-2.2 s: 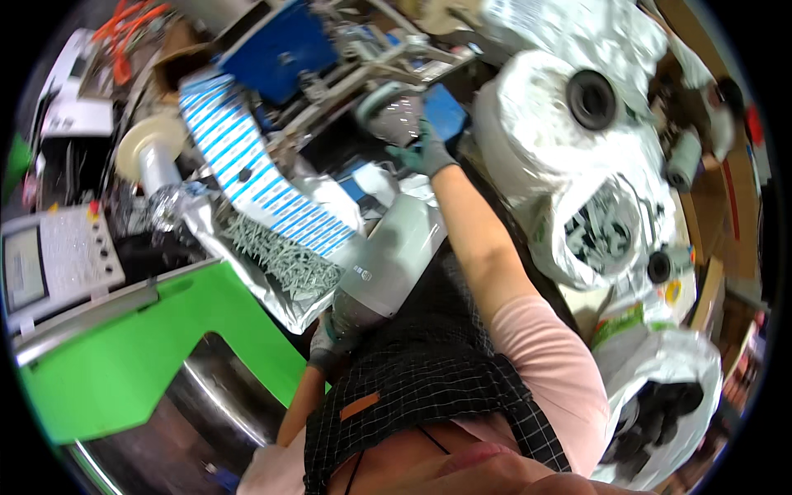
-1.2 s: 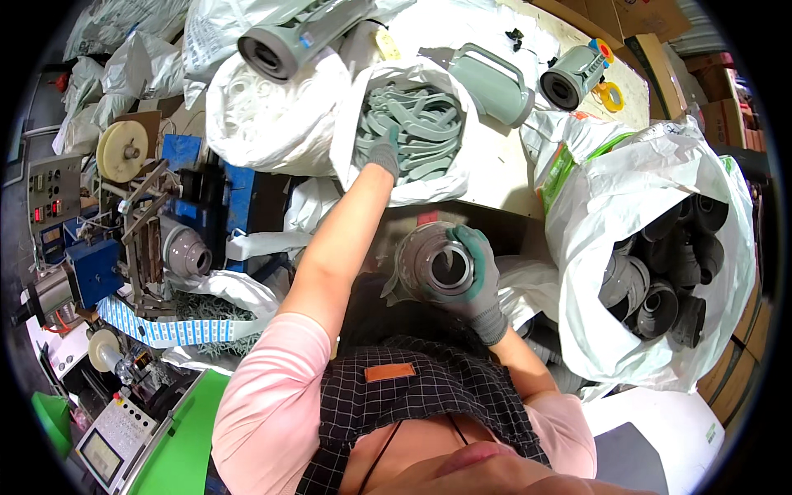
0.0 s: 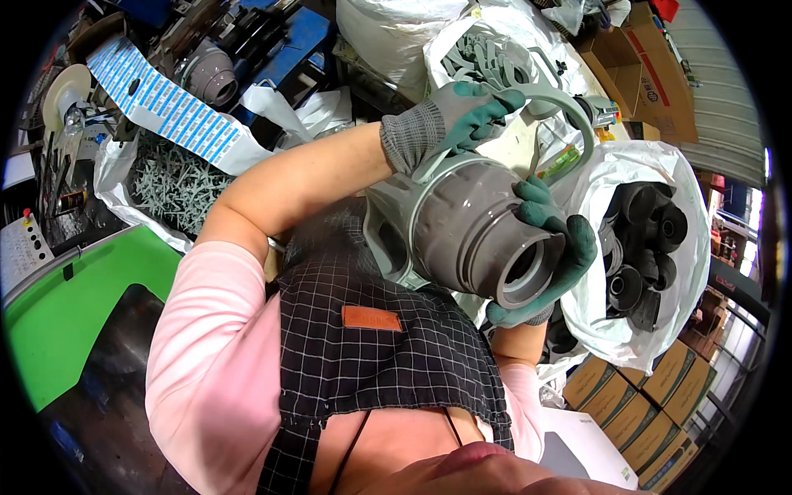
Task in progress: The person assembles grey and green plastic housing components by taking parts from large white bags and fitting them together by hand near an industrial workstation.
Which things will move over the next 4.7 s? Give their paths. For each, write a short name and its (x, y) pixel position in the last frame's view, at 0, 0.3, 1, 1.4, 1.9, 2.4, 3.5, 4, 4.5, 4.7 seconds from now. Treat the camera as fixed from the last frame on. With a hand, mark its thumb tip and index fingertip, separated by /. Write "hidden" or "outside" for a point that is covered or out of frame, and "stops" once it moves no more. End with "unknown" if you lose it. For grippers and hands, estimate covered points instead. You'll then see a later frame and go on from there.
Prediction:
green flask housing with grey top: (452, 225) (397, 215) (431, 228) (505, 230) (451, 155) (394, 142) (505, 19) hidden hidden hidden
curved green carry handle: (557, 99) (512, 76) (574, 160) (622, 203) (535, 174) (399, 76) hidden hidden hidden hidden
round grey flask base: hidden hidden hidden hidden (515, 312) (550, 174) (517, 14) hidden hidden hidden
blue and white barcode label strip: (155, 101) (155, 101) (155, 101) (155, 101) (155, 101) (155, 101) (171, 154) (151, 179) (145, 165) (137, 152)
thin metal blade tool: hidden hidden hidden hidden hidden hidden hidden hidden (270, 93) (307, 83)
left hand: (494, 105)/(506, 108) (403, 102)/(425, 115) (475, 115)/(500, 122) (534, 286)/(596, 239) (499, 142)/(488, 43) (239, 117)/(263, 98) (296, 192)/(281, 203) (300, 204)/(277, 200) (255, 152)/(253, 151) (226, 119)/(226, 117)
right hand: (477, 297)/(566, 208) (454, 260)/(496, 186) (587, 252)/(591, 228) (582, 254)/(577, 239) (508, 313)/(515, 310) (519, 198)/(525, 177) (479, 43)/(467, 38) (265, 84)/(267, 80) (304, 83)/(305, 74) (335, 82)/(343, 78)

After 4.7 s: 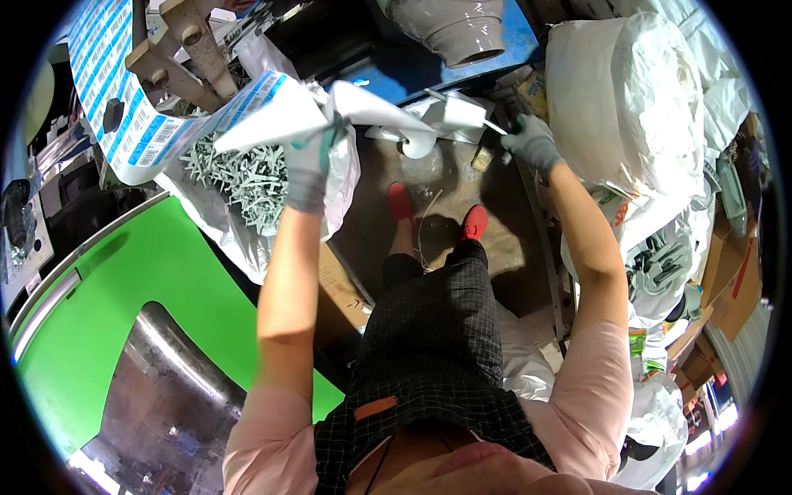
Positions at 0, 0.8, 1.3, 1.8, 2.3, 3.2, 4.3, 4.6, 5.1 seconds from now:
green flask body with side handle: hidden hidden hidden hidden hidden hidden (179, 453) (134, 367) (189, 353)
blue and white barcode label strip: (167, 136) (165, 132) (176, 242) stops
thin metal blade tool: (468, 111) (378, 85) (431, 87) hidden hidden hidden hidden hidden hidden
green sliding machine door: (130, 309) (130, 309) (130, 309) (130, 309) (133, 328) outside outside (247, 492) (69, 421)
branched green plastic sprue: hidden hidden hidden hidden hidden hidden (146, 429) (124, 357) (218, 373)
left hand: (329, 118)/(331, 111) (269, 39)/(285, 30) (239, 270)/(200, 256) (24, 322)/(29, 328) (32, 290)/(32, 273) outside outside outside/(198, 492) (31, 296)/(30, 280)
right hand: (504, 138)/(514, 131) (427, 90)/(427, 76) (459, 108)/(476, 81) (489, 319)/(495, 312) (496, 276)/(499, 274) (189, 389)/(197, 388) (172, 434)/(166, 426) (148, 377)/(131, 360) (265, 442)/(274, 437)

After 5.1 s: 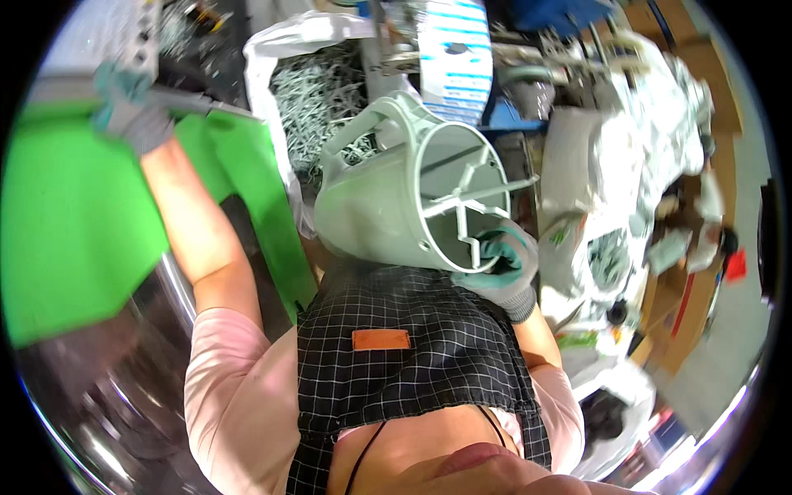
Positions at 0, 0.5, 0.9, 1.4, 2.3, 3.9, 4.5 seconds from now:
green flask body with side handle: (402, 198) (453, 263) (407, 271) (312, 190) (568, 365) (558, 361) (532, 323)
grey dome-shaped flask top: hidden hidden hidden hidden hidden (619, 346) (616, 318)
green sliding machine door: (111, 229) (202, 278) stops
branched green plastic sprue: (464, 198) (546, 281) (473, 285) (536, 260) hidden hidden hidden
left hand: (113, 77)/(123, 63) (147, 53)/(104, 73) (432, 216)/(433, 195) (263, 175)/(265, 163) (591, 378)/(601, 375) (647, 338)/(656, 317) (642, 326)/(662, 279)
right hand: (454, 276)/(486, 248) (492, 328)/(512, 313) (459, 328)/(464, 312) (531, 285)/(523, 284) (534, 359)/(543, 351) (581, 382)/(588, 366) (581, 340)/(583, 326)

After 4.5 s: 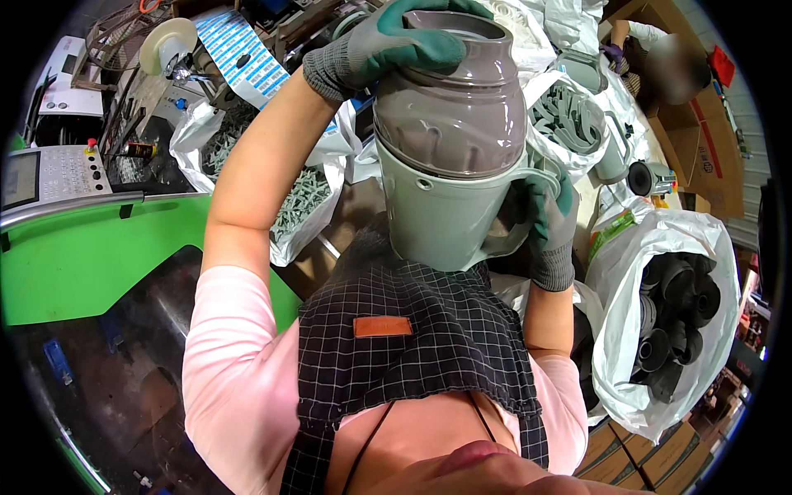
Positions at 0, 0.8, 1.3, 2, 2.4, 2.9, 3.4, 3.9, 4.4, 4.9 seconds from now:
green flask housing with grey top: (359, 37) (359, 37) (359, 37) (359, 37) (359, 37) (359, 37) (359, 37) (359, 37) (359, 37) (373, 80)
green flask body with side handle: (448, 208) (496, 206) (494, 212) (493, 207) (458, 205) (476, 119) (417, 169) (448, 147) (460, 138) (440, 117)
grey dome-shaped flask top: (450, 99) (528, 99) (520, 114) (505, 122) (482, 126) (580, 96) (506, 226) (529, 209) (528, 189) (473, 158)
blue and white barcode label strip: (245, 62) (245, 62) (245, 62) (245, 62) (245, 62) (272, 95) (269, 92) (250, 77) stops
small barcode sticker: hidden hidden hidden hidden hidden hidden hidden (384, 127) (420, 114) (412, 118)
left hand: (454, 60)/(484, 17) (576, 66)/(574, 20) (577, 85)/(565, 46) (534, 84)/(542, 76) (490, 80)/(506, 72) (274, 116)/(250, 118) (261, 121)/(255, 115) (370, 134)/(373, 131) (394, 104)/(384, 97) (394, 159)/(395, 151)
right hand: (531, 188)/(527, 173) (565, 197)/(569, 170) (564, 190)/(560, 170) (521, 107)/(529, 73) (502, 78)/(502, 78) (599, 89)/(578, 79) (535, 208)/(509, 215) (556, 195)/(534, 200) (547, 196)/(539, 182) (481, 162)/(493, 163)

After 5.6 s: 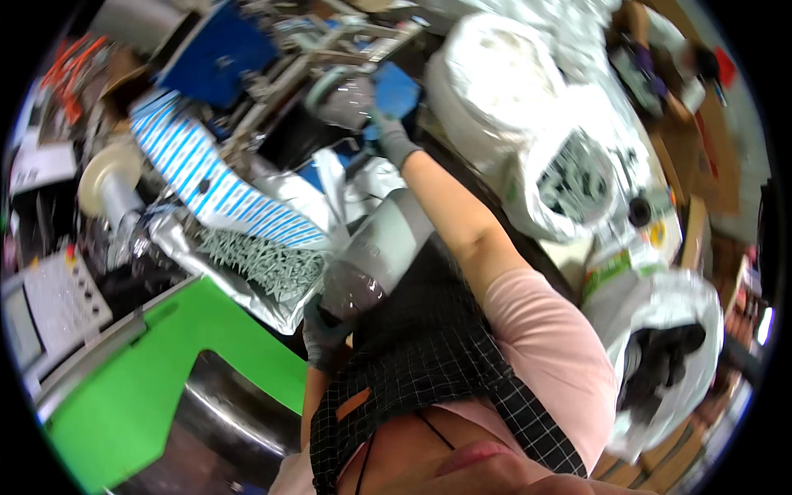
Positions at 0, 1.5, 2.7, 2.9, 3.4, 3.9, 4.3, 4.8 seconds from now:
green flask housing with grey top: (377, 254) (627, 299) (488, 378) (505, 376) (564, 389) (558, 365) (477, 274) (457, 281)
green flask body with side handle: (332, 93) (337, 117) stops
grey dome-shaped flask top: (351, 104) (391, 173) stops
curved green carry handle: hidden (645, 262) (610, 321) (634, 335) (627, 338) (594, 376) (524, 254) (473, 256)
round grey flask base: hidden hidden hidden hidden hidden hidden (540, 347) (543, 259)
left hand: (351, 318)/(329, 296) (619, 291)/(622, 273) (503, 315)/(515, 295) (552, 344)/(561, 315) (560, 442)/(602, 427) (581, 409)/(619, 355) (425, 291)/(427, 247) (301, 266)/(334, 228)
right hand: (368, 110)/(363, 116) (617, 313)/(656, 281) (586, 405)/(588, 375) (595, 398)/(601, 373) (588, 376)/(585, 366) (551, 367)/(559, 365) (572, 384)/(569, 375) (557, 366)/(559, 339)

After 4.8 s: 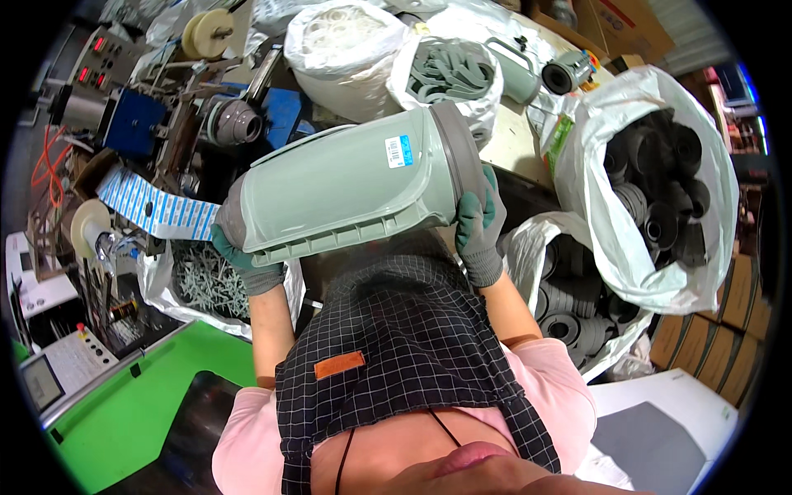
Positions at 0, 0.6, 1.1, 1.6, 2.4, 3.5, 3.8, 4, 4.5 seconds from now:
green flask housing with grey top: (337, 186) (407, 101) (442, 20) (442, 20) (442, 20) (442, 20) (442, 20) (442, 20) hidden
round grey flask base: (459, 155) (477, 67) (485, 21) (485, 21) (485, 21) (485, 21) (485, 21) (485, 21) hidden
white label backing paper: (332, 188) (332, 188) (332, 188) (322, 187) (288, 191) hidden hidden hidden hidden
green sliding machine door: (155, 402) (155, 402) (155, 402) (155, 402) (155, 402) (155, 402) (124, 399) (131, 416) outside
left hand: (212, 229)/(234, 198) (256, 121)/(247, 98) (347, 246)/(353, 247) (333, 215)/(342, 208) (286, 186)/(285, 191) (94, 391)/(97, 410) (100, 394)/(98, 386) (114, 408)/(114, 400) (214, 493)/(221, 477)
right hand: (465, 194)/(458, 174) (456, 115)/(422, 115) (362, 124)/(362, 126) (337, 179)/(325, 155) (294, 176)/(294, 172) (385, 229)/(393, 226) (325, 230)/(331, 220) (282, 272)/(287, 259) (262, 353)/(261, 344)

